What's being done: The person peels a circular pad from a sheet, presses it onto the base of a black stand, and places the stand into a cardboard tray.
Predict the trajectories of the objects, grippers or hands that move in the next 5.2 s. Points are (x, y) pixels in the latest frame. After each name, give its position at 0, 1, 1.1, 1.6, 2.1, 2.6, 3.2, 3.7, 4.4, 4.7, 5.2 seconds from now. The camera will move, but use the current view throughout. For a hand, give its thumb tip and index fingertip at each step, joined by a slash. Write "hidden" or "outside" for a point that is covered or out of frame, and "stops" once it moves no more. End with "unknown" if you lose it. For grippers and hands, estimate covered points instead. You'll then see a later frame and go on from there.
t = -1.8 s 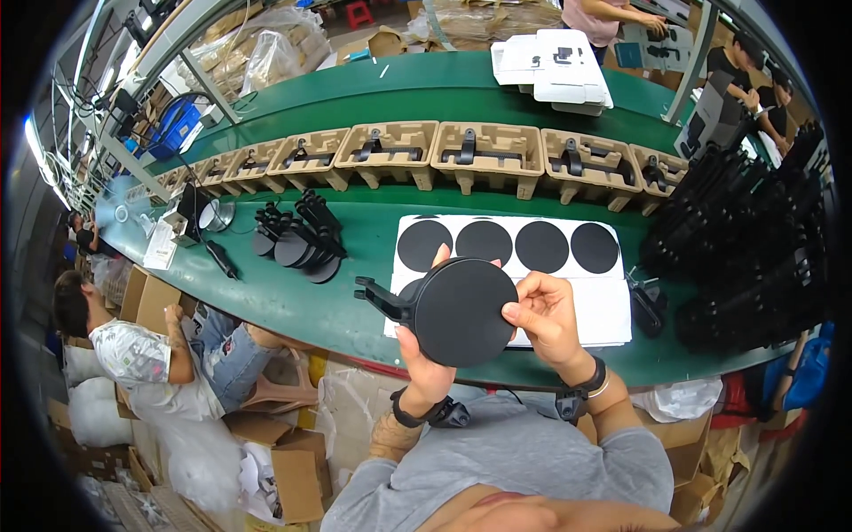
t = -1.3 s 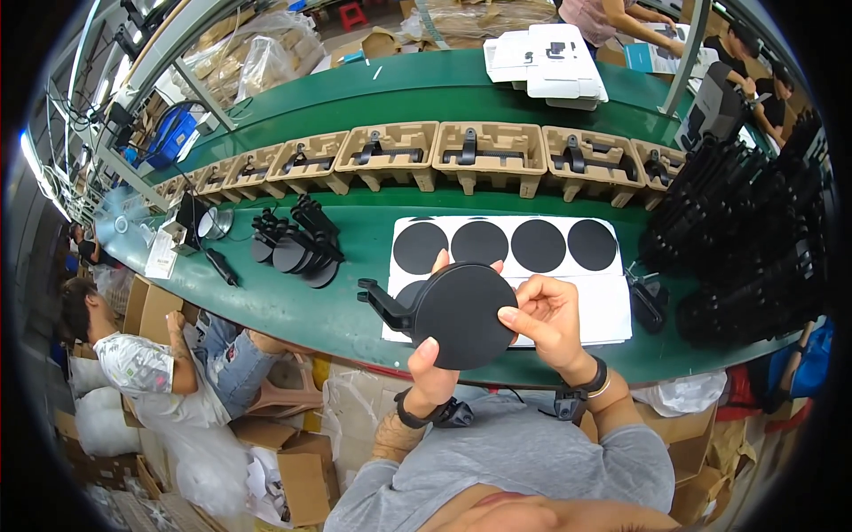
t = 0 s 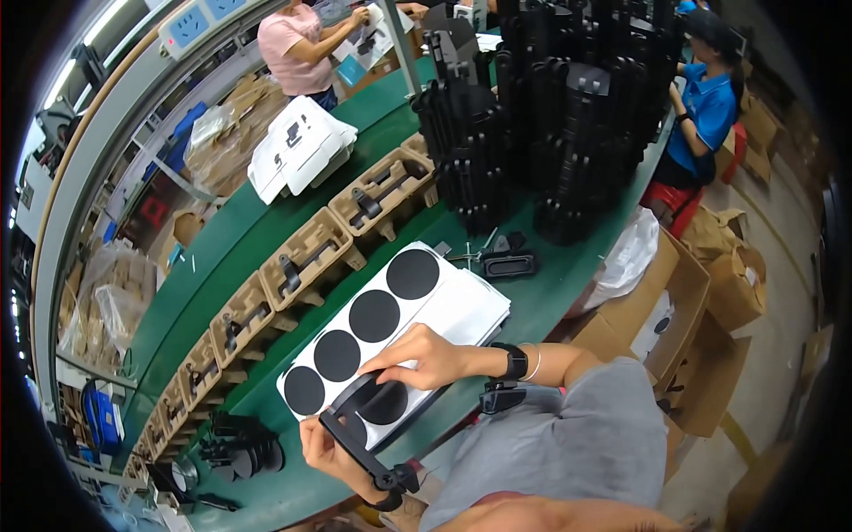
black stand with round base: (349, 406) outside outside outside stops
black circular pad: (354, 395) outside hidden hidden hidden hidden hidden hidden hidden hidden hidden
black stand with round base: hidden (324, 103) (324, 103) (283, 181) (265, 211) outside (438, 45) outside outside outside outside
black circular pad: (413, 274) (413, 274) (413, 274) (413, 274) (413, 274) (436, 94) (526, 45) (490, 111) (489, 121) (489, 133) (453, 158)
left hand: (339, 418)/(329, 411) (376, 63)/(325, 81) (323, 133)/(271, 158) (312, 193)/(250, 213) (261, 215)/(230, 234) outside/(405, 5) (414, 36)/(431, 59) outside outside outside outside
right hand: (383, 378)/(362, 370) outside outside (443, 16)/(442, 17) (485, 20)/(478, 19) (475, 19)/(468, 19) outside outside outside outside outside

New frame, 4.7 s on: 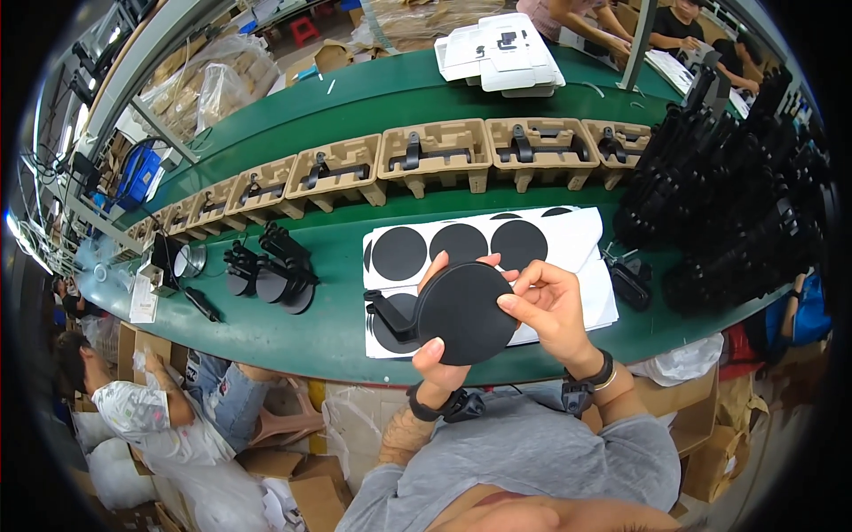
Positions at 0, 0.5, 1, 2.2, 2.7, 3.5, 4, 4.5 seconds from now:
black stand with round base: (457, 314) (414, 308) (404, 229) (396, 137) stops
black circular pad: (467, 314) (417, 308) (413, 233) hidden hidden hidden hidden hidden
black stand with round base: (273, 283) (273, 283) (273, 283) (221, 308) (328, 272) (302, 309) (252, 338) (236, 339)
black circular pad: (519, 243) (519, 243) hidden (472, 270) (487, 250) (468, 231) (347, 329) (312, 333)
left hand: (436, 341)/(445, 246) (383, 326)/(393, 245) (372, 291)/(418, 257) (243, 313)/(203, 299) (371, 259)/(364, 242) (319, 303)/(315, 249) (233, 355)/(285, 266) (249, 356)/(266, 266)
right hand: (504, 299)/(515, 297) (474, 271)/(505, 262) (446, 237)/(444, 202) (468, 256)/(449, 247) (484, 235)/(454, 230) (486, 249)/(492, 241) (363, 327)/(369, 318) (332, 328)/(341, 321)

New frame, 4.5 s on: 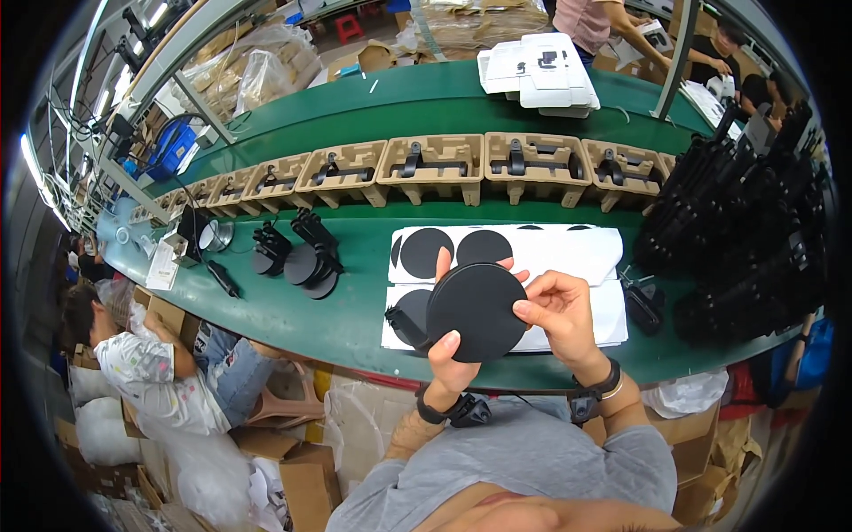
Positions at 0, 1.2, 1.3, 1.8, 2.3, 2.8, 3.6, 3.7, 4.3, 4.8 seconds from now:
black stand with round base: (467, 313) (404, 214) (409, 194) (391, 175) (373, 156) stops
black circular pad: (479, 313) (430, 215) (433, 196) hidden hidden hidden hidden hidden hidden hidden
black stand with round base: (301, 262) (301, 262) (301, 262) (301, 262) (301, 262) (301, 262) (301, 262) (301, 262) (260, 260) (256, 257)
black circular pad: (483, 249) (483, 249) (483, 249) (483, 249) (483, 249) (435, 262) (416, 256) (447, 214) (370, 207) (351, 211)
left hand: (456, 333)/(445, 244) (423, 291)/(417, 259) (423, 291)/(419, 260) (437, 285)/(409, 251) (450, 273)/(418, 245) (445, 273)/(411, 244) (427, 285)/(391, 247) (419, 286)/(387, 250) (284, 283)/(253, 263) (274, 267)/(248, 249)
right hand: (517, 306)/(524, 299) (449, 205)/(450, 186) (448, 191)/(450, 172) (489, 141)/(498, 132) (479, 225)/(462, 222) (464, 225)/(452, 218) (471, 217)/(462, 213) (487, 188)/(485, 191) (431, 198)/(429, 190) (411, 211)/(408, 202)

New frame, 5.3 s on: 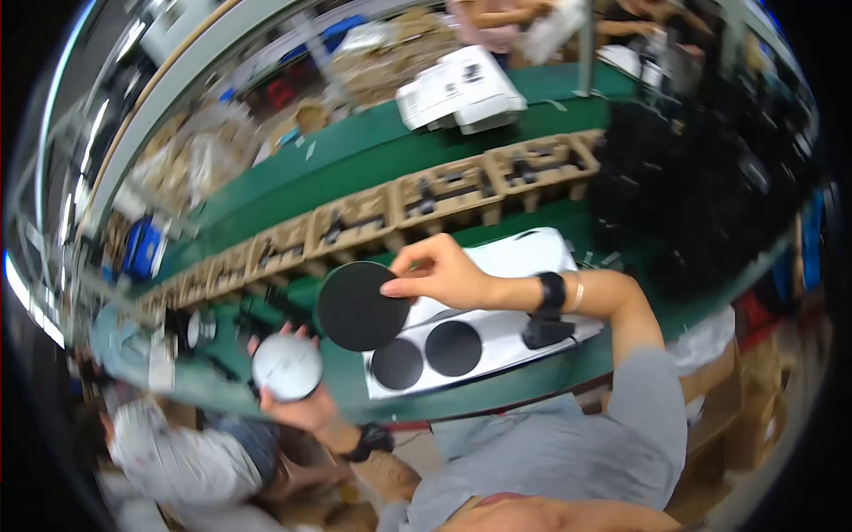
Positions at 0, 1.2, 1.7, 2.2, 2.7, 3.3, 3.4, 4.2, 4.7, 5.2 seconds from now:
black stand with round base: (286, 366) (212, 393) (238, 363) (315, 227) (329, 210) (342, 210) stops
black circular pad: (362, 306) (263, 377) (272, 354) (326, 227) hidden hidden hidden hidden hidden hidden
black circular pad: (434, 274) (434, 274) (434, 274) (434, 274) (434, 274) (434, 274) (434, 274) (434, 274) (434, 274) (294, 310)
left hand: (261, 390)/(255, 336) (335, 381)/(301, 307) (295, 363)/(290, 309) (353, 351)/(366, 316) (344, 377)/(328, 345) (335, 346)/(313, 303) (338, 342)/(316, 297) (341, 347)/(319, 300) (330, 348)/(314, 302) (332, 330)/(322, 287)
right hand: (388, 292)/(394, 290) (360, 327)/(377, 320) (364, 369)/(337, 366) (368, 195)/(366, 184) (366, 197)/(367, 198) (382, 219)/(384, 214) (380, 221)/(383, 215) (342, 309)/(326, 299) (332, 309)/(319, 300) (336, 287)/(321, 282)

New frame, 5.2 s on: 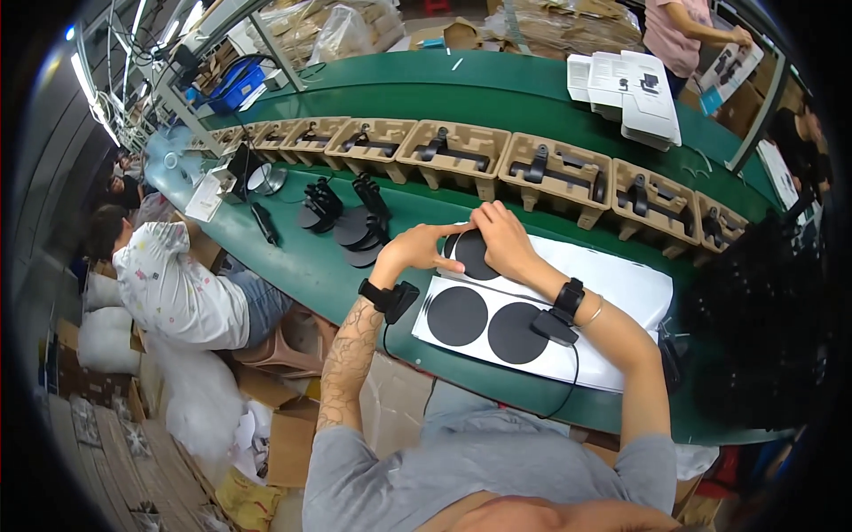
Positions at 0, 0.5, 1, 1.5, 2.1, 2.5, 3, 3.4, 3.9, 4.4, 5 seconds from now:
black stand with round base: (353, 226) (353, 226) (338, 223) (335, 222) (258, 283) (317, 275) (330, 273) (314, 268) (294, 262) (274, 257) (297, 214)
black circular pad: (477, 254) (540, 198) (490, 192) (461, 203) (405, 201) (270, 238) (265, 266) (253, 260) (203, 238) (159, 217) (122, 155)
left hand: (463, 278)/(468, 226) (455, 295)/(466, 226) (346, 228)/(326, 206) (345, 233)/(332, 208) (241, 278)/(255, 251) (269, 294)/(302, 236) (279, 295)/(316, 230) (266, 291)/(305, 225) (267, 283)/(287, 221) (248, 275)/(273, 215) (325, 278)/(357, 231)
right hand: (491, 238)/(481, 225) (548, 196)/(552, 191) (502, 195)/(510, 193) (472, 204)/(477, 202) (395, 209)/(408, 206) (359, 278)/(377, 268) (380, 266)/(393, 256) (366, 263)/(379, 253) (343, 259)/(356, 250) (328, 251)/(335, 211) (355, 212)/(341, 183)

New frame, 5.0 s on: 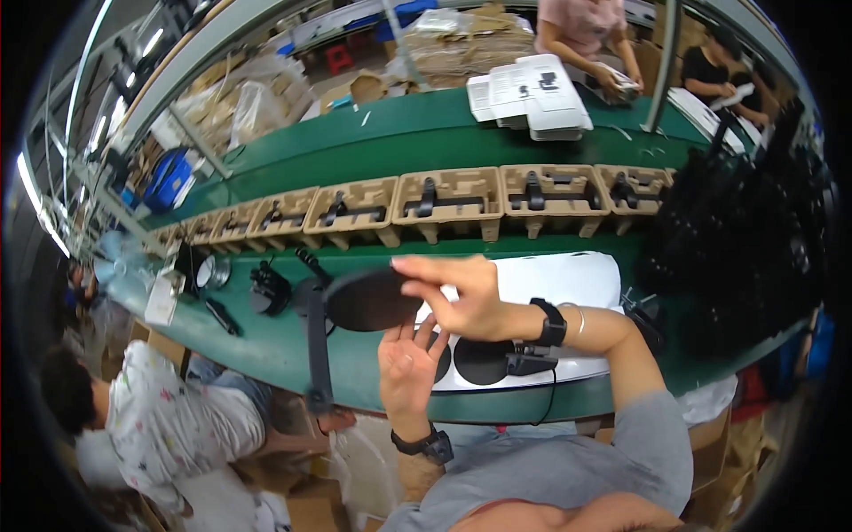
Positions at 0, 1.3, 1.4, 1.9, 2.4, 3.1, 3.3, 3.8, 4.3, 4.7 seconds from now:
black stand with round base: (359, 301) (515, 200) stops
white backing sheet: (526, 282) (526, 282) (508, 301) (731, 293) (661, 401) hidden hidden hidden hidden hidden
left hand: (403, 356)/(405, 299) (414, 344)/(396, 327) (412, 344)/(394, 327) (382, 337)/(354, 316) (345, 340)/(326, 322) (411, 358)/(398, 338) (421, 352)/(408, 335) (425, 350)/(410, 334) (390, 358)/(385, 340) (390, 356)/(385, 338)
right hand: (414, 281)/(399, 255) (464, 345)/(478, 293) (464, 357)/(484, 304) (698, 380)/(726, 365) (630, 412)/(635, 412) (684, 405)/(683, 404) (592, 360)/(581, 361) (464, 342)/(460, 337) (427, 374)/(421, 367) (419, 371)/(412, 362)

